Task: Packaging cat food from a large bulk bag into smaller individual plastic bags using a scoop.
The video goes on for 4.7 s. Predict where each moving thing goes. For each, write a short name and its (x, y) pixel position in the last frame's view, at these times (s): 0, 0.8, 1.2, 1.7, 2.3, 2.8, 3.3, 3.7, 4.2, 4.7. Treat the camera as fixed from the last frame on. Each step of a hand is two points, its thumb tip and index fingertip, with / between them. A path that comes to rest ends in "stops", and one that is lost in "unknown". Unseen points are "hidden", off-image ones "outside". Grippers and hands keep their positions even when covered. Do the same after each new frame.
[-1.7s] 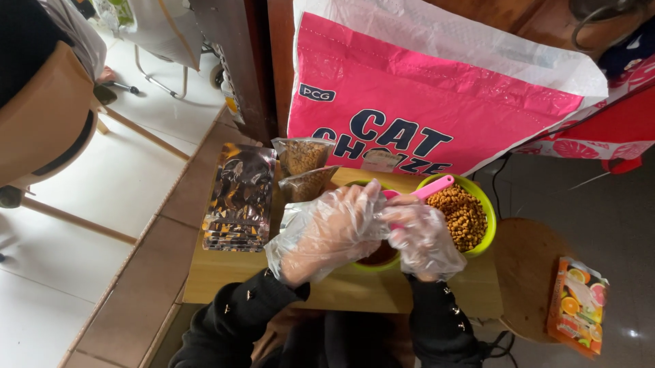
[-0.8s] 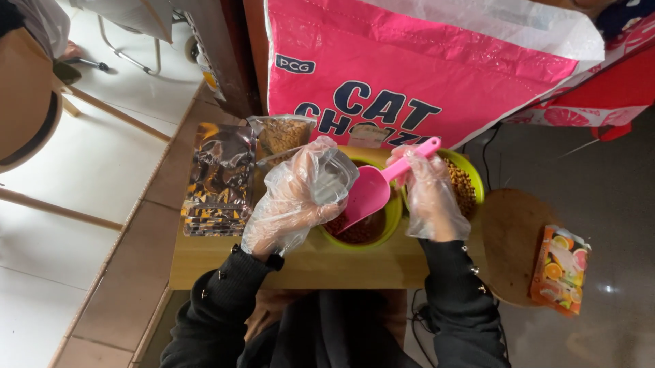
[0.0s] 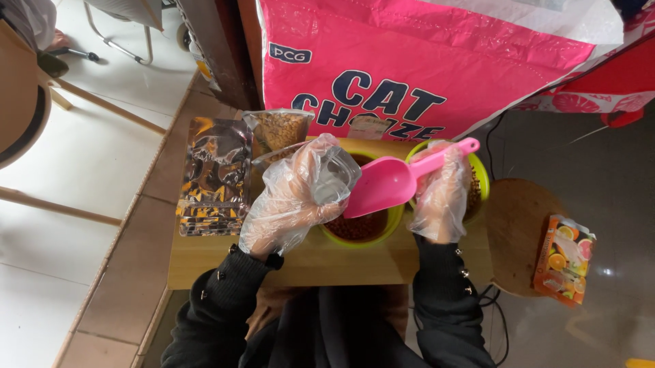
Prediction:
pink plastic scoop: (399, 178) (401, 181) (442, 179) (447, 175) (449, 179) (405, 187) (393, 186) (395, 187) (409, 187) (437, 181)
small clear plastic pouch: (324, 179) (327, 180) (333, 191) (333, 196) (331, 193) (326, 185) (327, 184) (327, 183) (325, 181) (327, 193)
left hand: (349, 206)/(336, 133) (344, 210)/(333, 134) (355, 220)/(344, 145) (354, 213)/(341, 153) (348, 213)/(340, 152) (338, 211)/(338, 140) (337, 213)/(339, 137) (338, 211)/(340, 136) (348, 208)/(340, 140) (338, 209)/(333, 150)
right hand: (453, 147)/(437, 148) (454, 150)/(437, 151) (527, 171)/(505, 163) (536, 177)/(506, 166) (535, 183)/(517, 169) (452, 185)/(437, 176) (445, 157)/(432, 156) (448, 151)/(434, 150) (476, 159)/(459, 155) (515, 173)/(505, 168)

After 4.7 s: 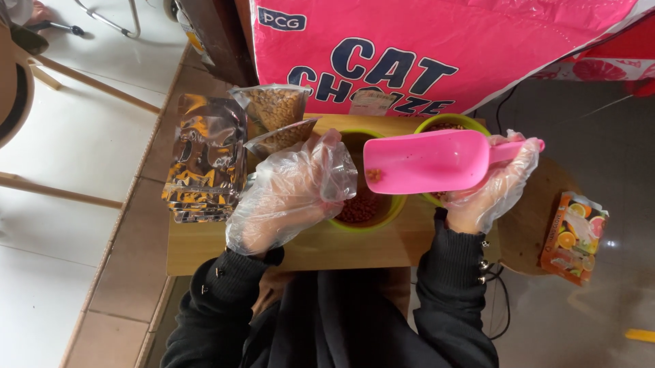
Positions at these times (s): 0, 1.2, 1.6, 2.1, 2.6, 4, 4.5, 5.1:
pink plastic scoop: (445, 160) (444, 158) (433, 157) (392, 154) (362, 172) (404, 162) (435, 158) (445, 147)
small clear plastic pouch: (326, 176) (326, 179) (327, 172) (320, 164) (312, 163) (322, 167) (322, 166) (328, 176)
left hand: (338, 193)/(332, 130) (352, 190)/(335, 137) (345, 195)/(335, 130) (346, 191)/(328, 112) (338, 188)/(321, 108) (346, 200)/(331, 121) (345, 197)/(334, 121) (345, 195)/(336, 131)
right hand: (531, 151)/(520, 145) (474, 158)/(536, 155) (533, 152)/(499, 136) (416, 142)/(409, 138) (370, 175)/(358, 170) (461, 118)/(444, 116) (515, 123)/(493, 118) (541, 139)/(528, 131)

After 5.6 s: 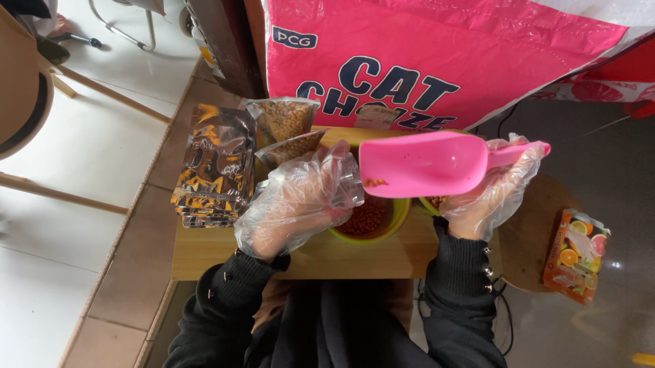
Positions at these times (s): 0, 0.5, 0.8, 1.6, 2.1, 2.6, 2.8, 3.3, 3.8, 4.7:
pink plastic scoop: (444, 164) (444, 163) (446, 162) (449, 161) (419, 169) (397, 171) (393, 175) (403, 179) (422, 176) (452, 161)
right hand: (539, 152)/(515, 144) (541, 154)/(517, 144) (542, 154)/(516, 144) (546, 159)/(520, 145) (485, 155)/(470, 144) (455, 144)/(439, 133) (448, 138)/(433, 133) (459, 135)/(441, 134) (493, 144)/(470, 140) (492, 161)/(527, 156)

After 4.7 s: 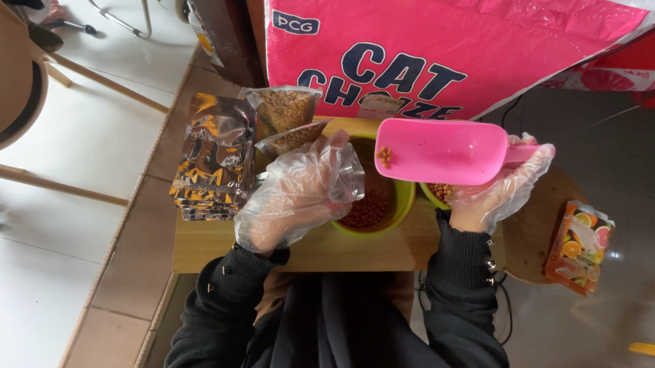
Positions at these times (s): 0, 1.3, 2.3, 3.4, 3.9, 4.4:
pink plastic scoop: (458, 152) (449, 162) (451, 157) (461, 157) (412, 164) (396, 164)
left hand: (345, 194)/(342, 133) (355, 197)/(341, 133) (357, 197)/(341, 133) (353, 196)/(342, 130) (351, 196)/(338, 121) (361, 209)/(343, 130)
right hand: (501, 153)/(538, 148) (526, 154)/(529, 145) (543, 158)/(524, 141) (560, 161)/(544, 146) (478, 143)/(462, 131) (451, 130)/(433, 129)

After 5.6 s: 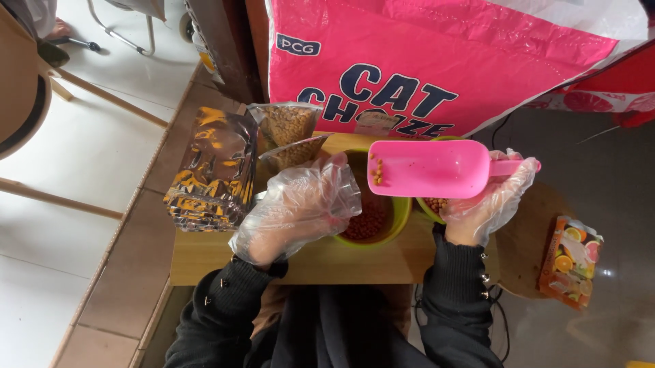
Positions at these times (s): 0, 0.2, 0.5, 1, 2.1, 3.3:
pink plastic scoop: (446, 169) (447, 172) (447, 175) (446, 175) (445, 178) (431, 180)
left hand: (356, 222)/(336, 164) (359, 210)/(344, 156) (356, 207)/(343, 158) (363, 206)/(344, 156) (363, 206)/(345, 160) (351, 207)/(345, 144)
right hand: (538, 170)/(515, 164) (532, 171)/(513, 162) (534, 170)/(514, 160) (540, 170)/(514, 155) (538, 173)/(519, 158) (517, 162)/(492, 156)

